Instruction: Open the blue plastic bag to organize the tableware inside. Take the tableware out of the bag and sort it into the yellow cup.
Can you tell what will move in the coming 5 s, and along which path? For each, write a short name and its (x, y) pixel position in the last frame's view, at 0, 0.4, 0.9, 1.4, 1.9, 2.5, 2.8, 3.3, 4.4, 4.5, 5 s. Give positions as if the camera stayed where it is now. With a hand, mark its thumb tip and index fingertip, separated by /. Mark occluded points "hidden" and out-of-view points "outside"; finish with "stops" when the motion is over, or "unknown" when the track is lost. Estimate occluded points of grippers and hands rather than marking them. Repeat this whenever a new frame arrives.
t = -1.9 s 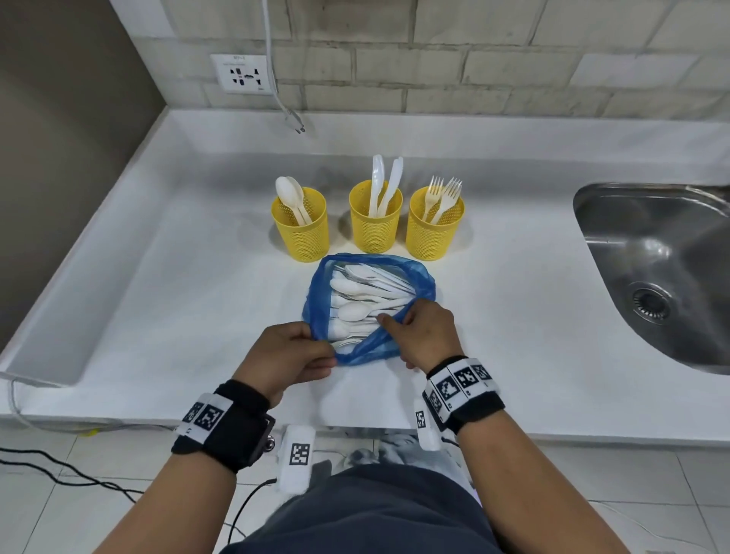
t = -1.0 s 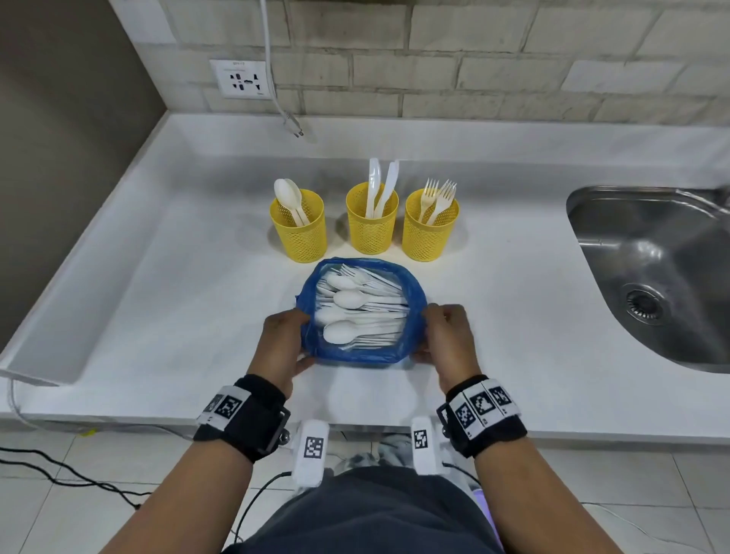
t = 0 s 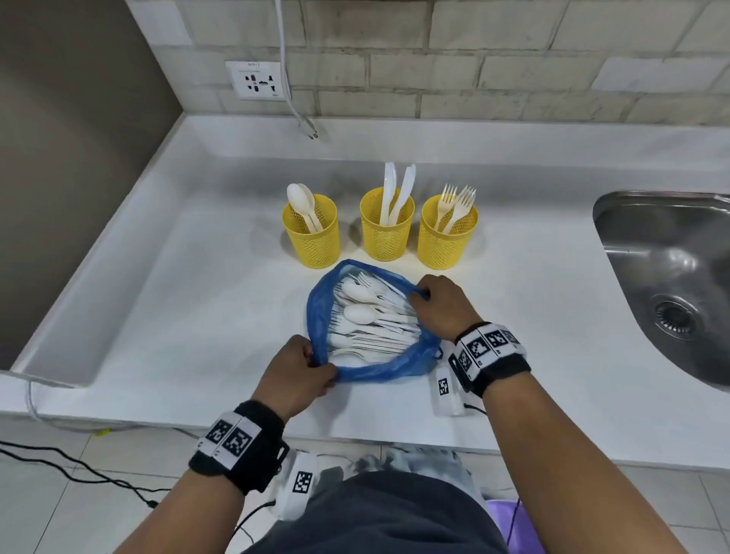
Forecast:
blue plastic bag: (371, 321) (382, 326) (380, 332) (377, 330) (380, 332) (379, 340) stops
bunch of mixed white plastic cutlery: hidden hidden hidden hidden hidden hidden hidden (388, 335) (373, 322) (374, 327) (382, 329)
left hand: (332, 369)/(316, 362) (336, 312)/(307, 296) (322, 351)/(314, 317) (365, 389)/(372, 355) (366, 379)/(376, 367) (347, 347)/(332, 336) (349, 340)/(335, 346) (354, 345)/(342, 338) (380, 339)/(363, 320) (379, 342)/(355, 319) (376, 345)/(354, 319)
right hand: (414, 295)/(419, 304) (429, 341)/(441, 360) (434, 353)/(442, 369) (409, 362)/(394, 343) (425, 365)/(412, 367) (422, 361)/(431, 379) (422, 359)/(443, 378) (413, 350)/(428, 356) (386, 333)/(389, 332) (397, 335)/(400, 341) (429, 319)/(430, 327)

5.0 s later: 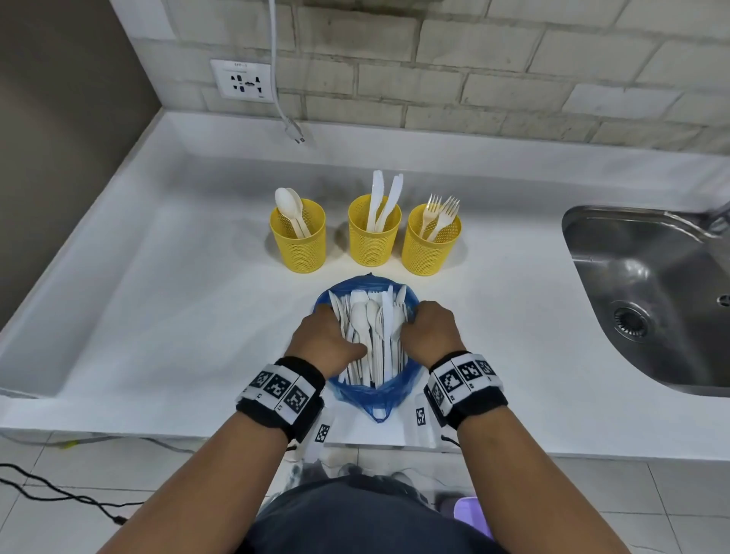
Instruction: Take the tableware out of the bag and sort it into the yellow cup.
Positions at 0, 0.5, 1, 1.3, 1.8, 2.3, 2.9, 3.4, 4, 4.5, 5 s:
bunch of mixed white plastic cutlery: (370, 335) (371, 330) (372, 326) (372, 321) (372, 321) (375, 323) (379, 322) (383, 311) (380, 313) (380, 313) (379, 303)
left hand: (364, 350)/(341, 324) (378, 341)/(354, 324) (363, 336)/(354, 334) (367, 323)/(354, 322) (371, 325)/(338, 307) (376, 331)/(370, 317) (369, 323)/(364, 331) (370, 304)/(373, 302) (399, 306)/(385, 287) (403, 300)/(385, 280) (402, 321)/(385, 276)
right hand: (415, 325)/(417, 332) (372, 326)/(384, 313) (388, 333)/(395, 313) (386, 332)/(390, 322) (387, 322)/(382, 313) (399, 327)/(403, 307) (410, 315)/(417, 313) (392, 297)/(385, 286) (396, 310)/(384, 304) (395, 286)/(384, 294) (389, 268)/(369, 267)

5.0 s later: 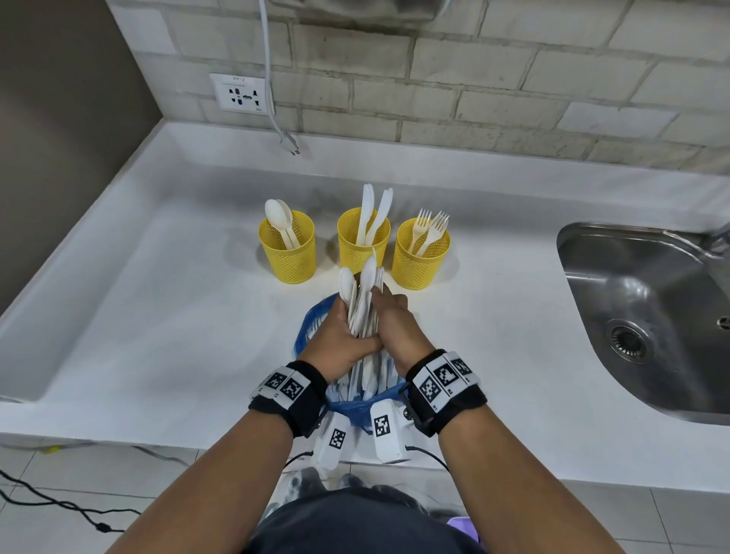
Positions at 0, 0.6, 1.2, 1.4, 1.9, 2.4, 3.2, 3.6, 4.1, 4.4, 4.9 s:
bunch of mixed white plastic cutlery: (362, 318) (365, 314) (361, 296) (359, 268) (377, 274) (371, 268) (410, 276) (417, 280) (399, 281) (362, 265) (322, 252)
left hand: (386, 336)/(370, 290) (387, 328)/(377, 318) (381, 298)/(380, 279) (392, 264)/(389, 251) (417, 285)/(411, 278) (418, 272)/(415, 266) (460, 299)/(451, 275) (462, 298)/(462, 295) (428, 302)/(441, 277) (391, 288)/(407, 264) (354, 262)/(359, 270)
right hand: (370, 283)/(352, 281) (364, 234)/(360, 223) (386, 252)/(390, 224) (363, 318)/(383, 257) (374, 320)/(368, 305) (373, 316)/(381, 276) (427, 283)/(398, 270) (446, 286)/(429, 272) (442, 249)/(434, 232) (405, 241)/(410, 219) (358, 217)/(373, 188)

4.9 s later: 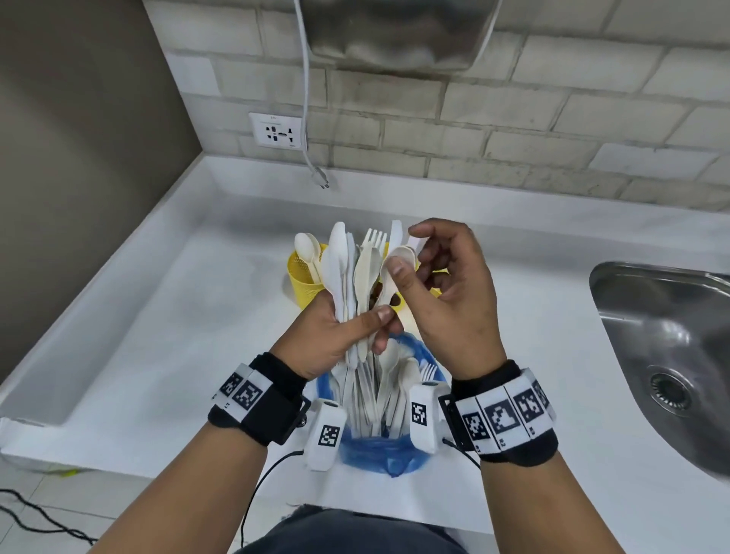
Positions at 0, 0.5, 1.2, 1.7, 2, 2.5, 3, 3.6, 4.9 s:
bunch of mixed white plastic cutlery: (355, 294) (362, 297) (364, 300) (361, 308) (353, 310) (352, 311) (352, 309) (366, 310) (353, 288)
bunch of white plastic knives: hidden hidden hidden hidden hidden (390, 276) (408, 252) (423, 254) (453, 239)
left hand: (386, 304)/(390, 312) (394, 315)/(399, 324) (391, 318)/(397, 320) (383, 332)/(392, 330) (373, 329)/(387, 330) (374, 331)/(387, 332) (378, 324)/(390, 327) (393, 328)/(400, 328) (377, 292)/(392, 293)
right hand: (394, 261)/(411, 234) (377, 262)/(373, 242) (379, 248)/(381, 247) (389, 244)/(390, 247) (396, 235)/(395, 241) (399, 243)/(400, 246) (420, 226)/(422, 241) (412, 245)/(401, 260) (406, 237)/(427, 279)

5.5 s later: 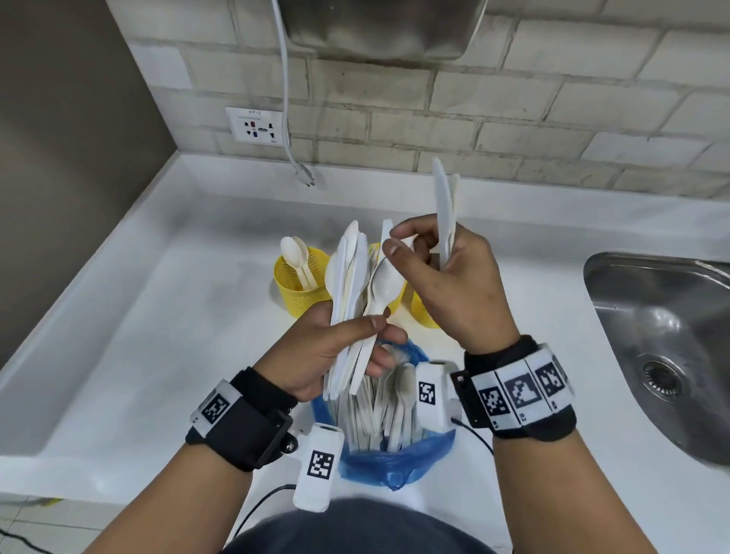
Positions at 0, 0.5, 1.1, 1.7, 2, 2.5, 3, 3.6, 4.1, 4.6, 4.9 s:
bunch of mixed white plastic cutlery: (357, 306) (362, 311) (354, 310) (350, 305) (350, 304) (349, 304) (342, 302) (349, 295) (355, 274) (353, 263) (353, 266)
bunch of white plastic knives: (445, 224) (433, 227) (463, 231) (470, 232) (486, 232) (489, 252) (386, 220) (433, 202) (542, 208) (411, 231) (410, 228)
left hand: (384, 317)/(391, 316) (394, 331)/(400, 331) (384, 322)/(391, 327) (382, 318)/(383, 318) (374, 315)/(386, 302) (366, 324)/(384, 310) (374, 322)/(379, 317) (376, 319)/(384, 319) (368, 301)/(373, 304) (360, 288)/(363, 250) (362, 286)/(361, 248)
right hand: (393, 239)/(398, 239) (382, 265)/(392, 261) (423, 246)/(435, 243) (441, 224)/(416, 246) (470, 216)/(444, 230) (481, 226)/(467, 221) (361, 262)/(365, 267) (408, 221)/(405, 229) (535, 193)/(524, 197) (361, 254)/(381, 231) (363, 266)/(376, 253)

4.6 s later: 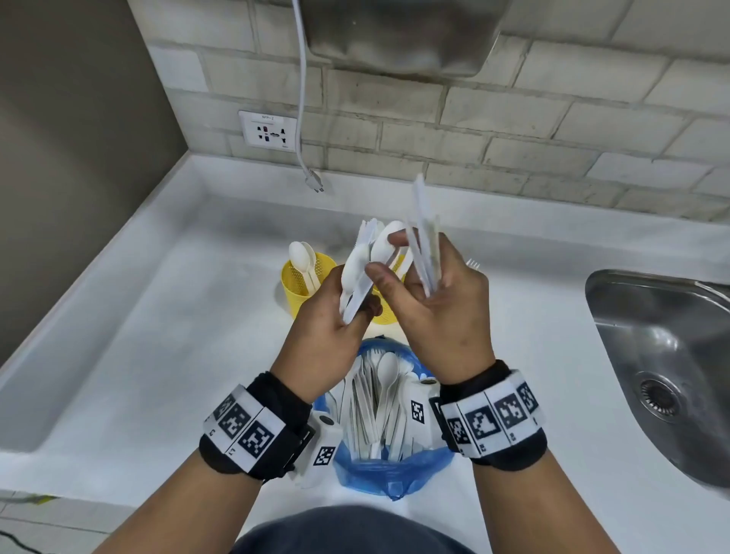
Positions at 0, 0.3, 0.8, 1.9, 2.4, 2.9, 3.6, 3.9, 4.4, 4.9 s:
bunch of mixed white plastic cutlery: (365, 272) (365, 274) (367, 271) (374, 272) (381, 278) (377, 276) (380, 278) (368, 276) (390, 295) (381, 295)
bunch of white plastic knives: (425, 243) (425, 240) (427, 238) (515, 246) (559, 271) (491, 243) (511, 235) (554, 257) (553, 262) (454, 231)
left hand: (370, 297)/(375, 259) (373, 295)/(373, 257) (372, 299)/(367, 262) (372, 305)/(371, 270) (360, 314)/(362, 263) (348, 316)/(356, 256) (360, 313)/(367, 254) (375, 301)/(374, 266) (345, 321)/(380, 255) (344, 308)/(378, 253)
right hand: (376, 264)/(395, 242) (376, 275)/(391, 263) (400, 255)/(395, 252) (484, 235)/(469, 244) (562, 243)/(551, 249) (417, 276)/(409, 268) (424, 265)/(436, 294) (541, 224)/(532, 239) (553, 230)/(539, 245) (405, 275)/(424, 277)

